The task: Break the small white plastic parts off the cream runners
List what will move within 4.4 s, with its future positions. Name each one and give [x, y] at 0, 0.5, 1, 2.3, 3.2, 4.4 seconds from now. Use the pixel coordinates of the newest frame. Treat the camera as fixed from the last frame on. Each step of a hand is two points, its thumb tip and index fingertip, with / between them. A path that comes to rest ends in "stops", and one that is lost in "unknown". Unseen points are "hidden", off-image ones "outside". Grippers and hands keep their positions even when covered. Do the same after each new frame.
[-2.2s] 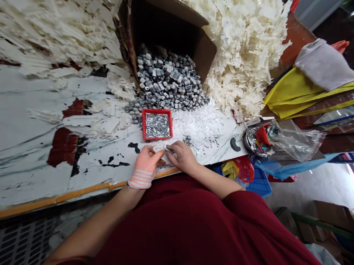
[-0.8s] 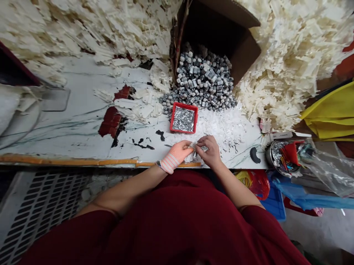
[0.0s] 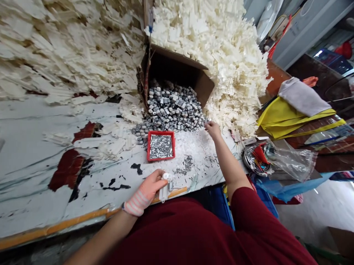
cream plastic housing: [164, 189] [165, 181] [170, 171] [162, 173] [161, 179] [158, 178]
flat cream plastic cover: hidden [223, 117] [176, 177] hidden hidden hidden
left hand: [169, 180]/[167, 178] [168, 173]/[168, 172] [173, 174]/[171, 171] [165, 175]/[160, 165] [164, 187]/[158, 173] [157, 182]/[152, 171]
right hand: [203, 126]/[203, 127] [221, 117]/[221, 115] [177, 173]/[173, 167] [163, 183]/[173, 175] [162, 195]/[170, 178] [155, 201]/[157, 177]

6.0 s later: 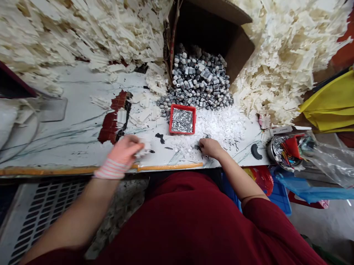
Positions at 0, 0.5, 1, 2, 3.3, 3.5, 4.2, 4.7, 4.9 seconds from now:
cream plastic housing: hidden [189, 153] [187, 154] [180, 157] [184, 163] [185, 161] [187, 158] [188, 162] [188, 162]
right hand: [204, 147]/[201, 146] [197, 142]/[196, 143] [192, 145]/[192, 145] [201, 142]/[198, 141] [194, 146]/[195, 148] [197, 143]/[197, 144] [192, 148]/[193, 150] [196, 153]/[194, 154] [212, 151]/[211, 152]

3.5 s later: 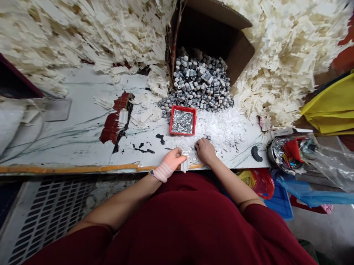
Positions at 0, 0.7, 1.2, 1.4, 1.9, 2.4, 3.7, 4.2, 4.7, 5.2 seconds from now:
cream plastic housing: [185, 162] [186, 159] [187, 163] [188, 163] [192, 163] [194, 162] [193, 159] [184, 164] [185, 154] [188, 141]
left hand: [187, 157]/[183, 155] [190, 154]/[185, 153] [191, 157]/[185, 155] [192, 157]/[186, 155] [197, 158]/[191, 156] [199, 157]/[192, 156] [196, 155]/[197, 152] [188, 157]/[186, 153] [188, 147]/[185, 145] [193, 139]/[186, 136]
right hand: [196, 145]/[197, 145] [191, 149]/[192, 151] [195, 154]/[194, 155] [212, 153]/[210, 153] [197, 152]/[197, 153] [197, 151]/[197, 152] [196, 153]/[195, 152] [208, 104]/[209, 101] [204, 112]/[204, 112] [193, 142]/[191, 142]

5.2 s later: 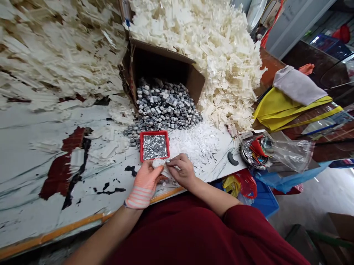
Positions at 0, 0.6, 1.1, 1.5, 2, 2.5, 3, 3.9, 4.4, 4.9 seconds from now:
cream plastic housing: [161, 167] [165, 168] [163, 167] [157, 175] [164, 176] [164, 177] [159, 176] [160, 181] [155, 173] [151, 182]
flat cream plastic cover: hidden [207, 112] [172, 165] [166, 174] hidden hidden hidden hidden hidden hidden
left hand: [165, 164]/[159, 162] [167, 163]/[165, 160] [166, 166]/[161, 164] [163, 175]/[161, 169] [168, 177]/[167, 171] [167, 182]/[164, 172] [162, 182]/[154, 169] [159, 185]/[162, 174] [156, 178]/[153, 168] [147, 189]/[148, 176]
right hand: [167, 167]/[165, 166] [206, 116]/[208, 115] [176, 167]/[179, 166] [168, 178]/[175, 175] [164, 172]/[172, 176] [160, 186]/[168, 174] [159, 192]/[169, 176] [162, 182]/[165, 181] [159, 182]/[164, 172] [150, 199]/[157, 180]

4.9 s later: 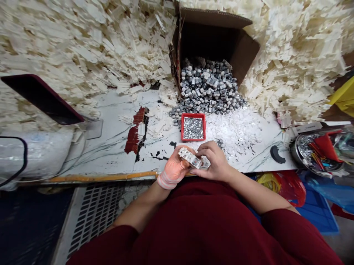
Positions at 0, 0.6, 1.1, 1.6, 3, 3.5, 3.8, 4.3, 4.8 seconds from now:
cream plastic housing: [191, 158] [182, 170] hidden hidden hidden hidden hidden hidden hidden
cream plastic housing: [142, 130] [142, 130] [138, 129] [155, 157] [199, 164] [193, 174] [193, 175] [195, 173] [197, 171]
left hand: [189, 163]/[188, 153] [183, 173]/[187, 162] [145, 133]/[136, 136] [156, 154]/[158, 147] [201, 157]/[200, 155] [197, 167]/[193, 166] [198, 169]/[195, 167] [199, 167]/[195, 166] [199, 165]/[195, 165]
right hand: [190, 172]/[196, 158] [185, 187]/[186, 171] [234, 147]/[233, 145] [219, 151]/[215, 149] [212, 148]/[211, 148] [197, 163]/[196, 163] [198, 165]/[197, 164] [201, 161]/[200, 162] [199, 162]/[198, 162]

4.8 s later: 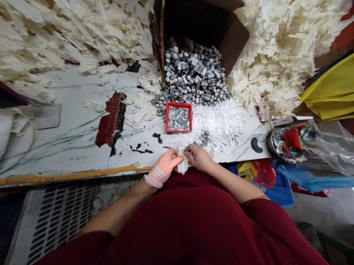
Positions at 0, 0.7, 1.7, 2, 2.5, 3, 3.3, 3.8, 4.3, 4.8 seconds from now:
cream plastic housing: [183, 163] [183, 162] [184, 161] [181, 164] [189, 161] [190, 162] [190, 162] [193, 162] stops
left hand: [185, 157]/[180, 157] [187, 156]/[182, 154] [185, 156]/[179, 154] [184, 156]/[182, 154] [192, 155]/[188, 154] [193, 156]/[189, 155] [194, 156]/[190, 155] [196, 156]/[191, 155] stops
right hand: [185, 153]/[184, 154] [206, 138]/[201, 137] [184, 152]/[185, 153] [205, 148]/[205, 149] [195, 152]/[195, 154] [194, 154]/[194, 155] [195, 154]/[195, 155] [197, 154]/[195, 156] [205, 148]/[203, 150] [195, 152]/[196, 154]

